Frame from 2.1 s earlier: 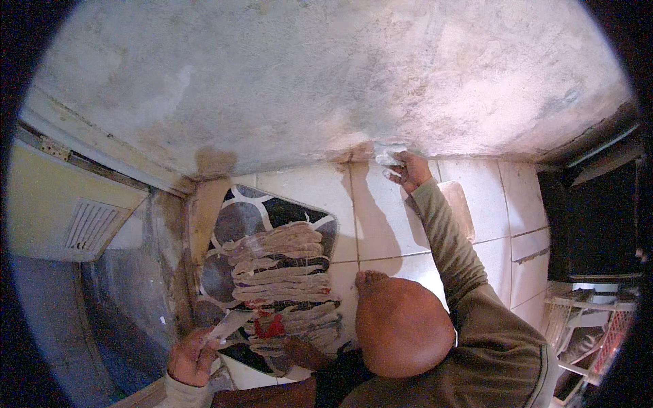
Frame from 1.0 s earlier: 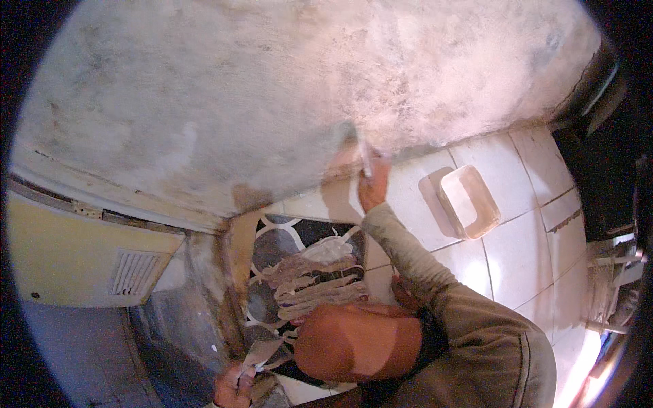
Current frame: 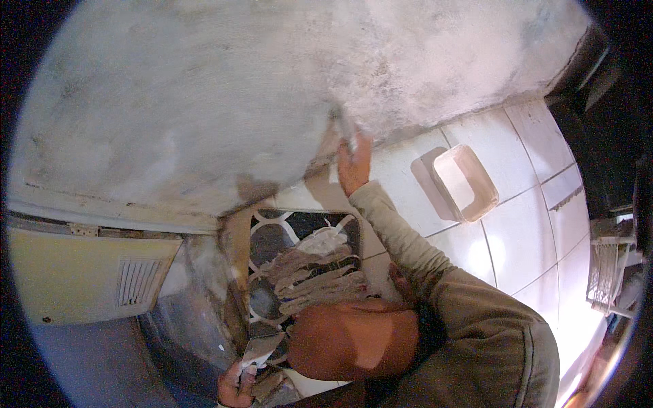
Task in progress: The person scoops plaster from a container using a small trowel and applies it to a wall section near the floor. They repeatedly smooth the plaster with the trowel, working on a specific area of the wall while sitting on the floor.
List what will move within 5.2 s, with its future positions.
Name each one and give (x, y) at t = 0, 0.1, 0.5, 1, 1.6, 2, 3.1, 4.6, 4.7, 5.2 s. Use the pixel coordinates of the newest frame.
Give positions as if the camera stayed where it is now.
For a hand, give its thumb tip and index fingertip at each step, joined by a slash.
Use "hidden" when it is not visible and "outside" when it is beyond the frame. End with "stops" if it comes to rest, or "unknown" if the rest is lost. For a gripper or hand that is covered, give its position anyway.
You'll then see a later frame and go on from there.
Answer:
small rectangular plastering trowel: (346, 129) (355, 128) (407, 144) (404, 157) (399, 134) (412, 152) (290, 247) (284, 17) outside outside
wide metal putty knife: (257, 354) (256, 356) (254, 354) (260, 341) (255, 342) (255, 347) (251, 313) (249, 301) (244, 307) (244, 310)
left hand: (257, 374)/(249, 366) (263, 377)/(251, 366) (247, 372)/(247, 361) (253, 361)/(248, 350) (248, 363)/(242, 354) (249, 365)/(241, 357) (244, 320)/(255, 312) (254, 318)/(248, 299) (250, 322)/(245, 303) (249, 326)/(245, 304)
right hand: (347, 140)/(362, 126) (342, 143)/(354, 126) (405, 151)/(412, 154) (396, 158)/(409, 150) (382, 143)/(399, 134) (398, 148)/(409, 147) (295, 261)/(263, 251) (309, 23)/(252, 6) (284, 0)/outside outside

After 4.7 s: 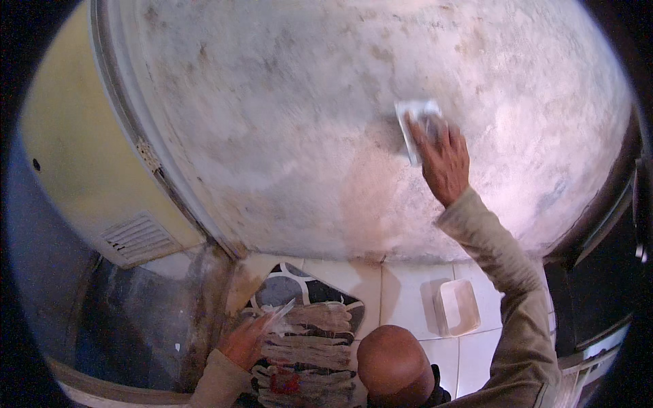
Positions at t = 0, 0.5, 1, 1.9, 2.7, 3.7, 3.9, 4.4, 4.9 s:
small rectangular plastering trowel: (421, 129) (399, 103) (400, 93) (423, 296) (471, 306) hidden hidden hidden hidden
wide metal putty knife: (276, 317) (283, 318) (286, 326) (287, 305) (457, 310) (446, 315) stops
black and gray pebble-pattern mat: (294, 329) (294, 329) (294, 329) (294, 329) (294, 329) (294, 329) (294, 329) (294, 329) (283, 348)
left hand: (264, 334)/(271, 317) (265, 336)/(273, 317) (274, 337)/(279, 318) (275, 323)/(275, 313) (456, 310)/(447, 305) (377, 305)/(380, 301) (369, 316)/(373, 315) (292, 338)/(279, 333) (240, 399)/(232, 399)
right hand: (429, 145)/(416, 115) (408, 122)/(392, 91) (407, 113)/(398, 82) (423, 297)/(418, 294) (505, 311)/(508, 306) (375, 316)/(365, 290) (350, 310)/(347, 290) (371, 323)/(376, 310) (343, 341)/(342, 328)

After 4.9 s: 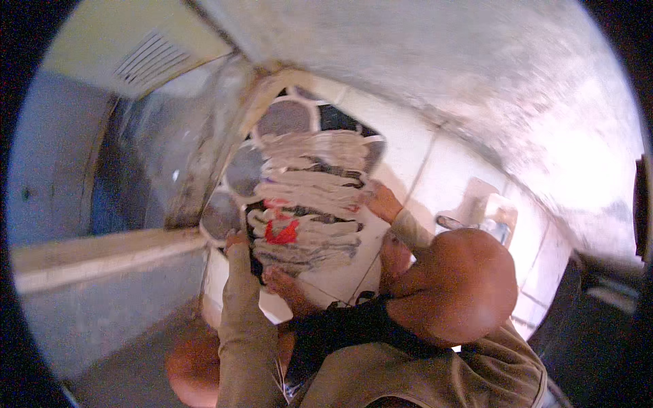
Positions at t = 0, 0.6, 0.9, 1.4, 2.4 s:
wide metal putty knife: (476, 228) (476, 228) (476, 228) (476, 228) (437, 194)
beige plastic plaster container: (496, 222) (496, 222) (496, 222) (457, 202) (452, 197)
black and gray pebble-pattern mat: (289, 184) (306, 177) stops
beige rag mat with red patch: (311, 200) (319, 186) stops
left hand: (230, 234)/(223, 233) (389, 187)/(390, 172) (394, 216)/(396, 208) (392, 214)/(395, 199) (418, 201)/(428, 184)
right hand: (357, 199)/(363, 182) (525, 256)/(524, 252) (512, 249)/(509, 246) (482, 215)/(479, 212) (483, 215)/(475, 213)

